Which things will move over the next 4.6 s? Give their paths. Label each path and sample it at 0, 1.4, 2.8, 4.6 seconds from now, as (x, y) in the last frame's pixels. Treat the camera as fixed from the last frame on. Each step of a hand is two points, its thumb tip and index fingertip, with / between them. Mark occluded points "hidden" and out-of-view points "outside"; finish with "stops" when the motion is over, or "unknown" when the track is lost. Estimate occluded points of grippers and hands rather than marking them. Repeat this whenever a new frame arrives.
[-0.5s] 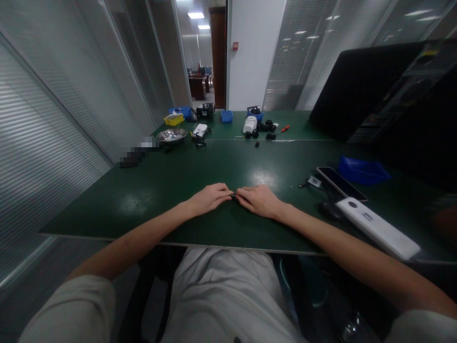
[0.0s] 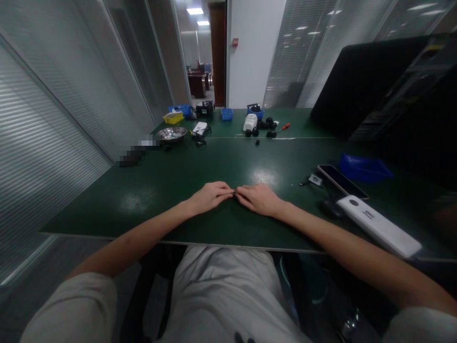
left hand: (231, 196)/(237, 195) (224, 194)/(229, 191) (106, 178)/(106, 177) unknown

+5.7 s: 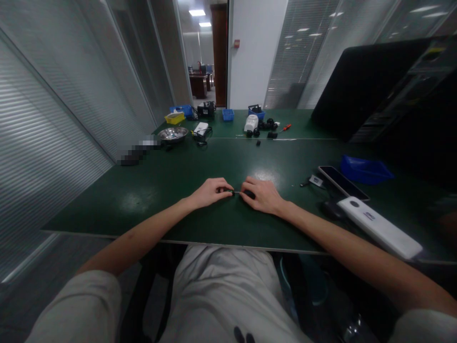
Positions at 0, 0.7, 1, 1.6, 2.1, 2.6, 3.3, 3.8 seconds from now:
left hand: (233, 194)/(235, 192) (232, 194)/(237, 192) (231, 194)/(237, 193) (231, 193)/(237, 191) (232, 193)/(237, 191) (234, 194)/(239, 192) (226, 188)/(229, 184) (230, 193)/(232, 192)

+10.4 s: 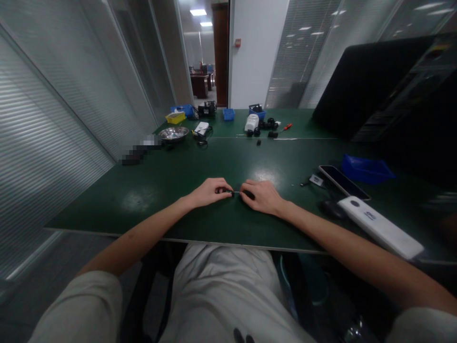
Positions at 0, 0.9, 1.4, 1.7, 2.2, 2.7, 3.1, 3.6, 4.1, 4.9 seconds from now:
small black cap: (232, 193) (233, 194) (234, 192) (236, 193) (232, 191) (230, 191) (235, 194) (214, 185) hidden hidden
left hand: (232, 195)/(234, 193) (232, 195)/(236, 193) (232, 194)/(236, 192) (234, 194)/(238, 193) (231, 189)/(232, 187) (226, 189)/(230, 188) (232, 196)/(237, 191) (211, 185)/(214, 183) unknown

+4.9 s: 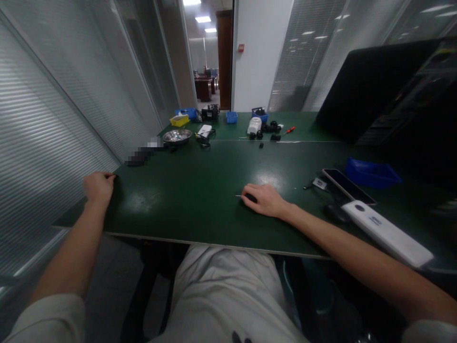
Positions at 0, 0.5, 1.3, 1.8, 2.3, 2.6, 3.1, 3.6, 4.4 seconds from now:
small black cap: hidden hidden hidden (141, 175) (234, 199) (233, 199) (235, 198) (236, 199) (231, 200)
right hand: (244, 199)/(245, 199) (244, 199)/(244, 199) (244, 197)/(246, 200) (249, 192)/(238, 191) (244, 198)/(244, 197) (243, 199)/(244, 198) stops

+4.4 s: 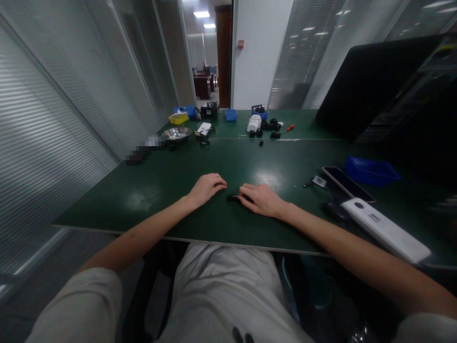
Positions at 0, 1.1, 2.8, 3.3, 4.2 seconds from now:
small black cap: (231, 198) (204, 180) hidden (191, 180) (234, 196)
left hand: (226, 188)/(228, 189) (200, 182)/(203, 177) (114, 176)/(112, 177) (191, 182)/(190, 180) (233, 198)/(235, 196)

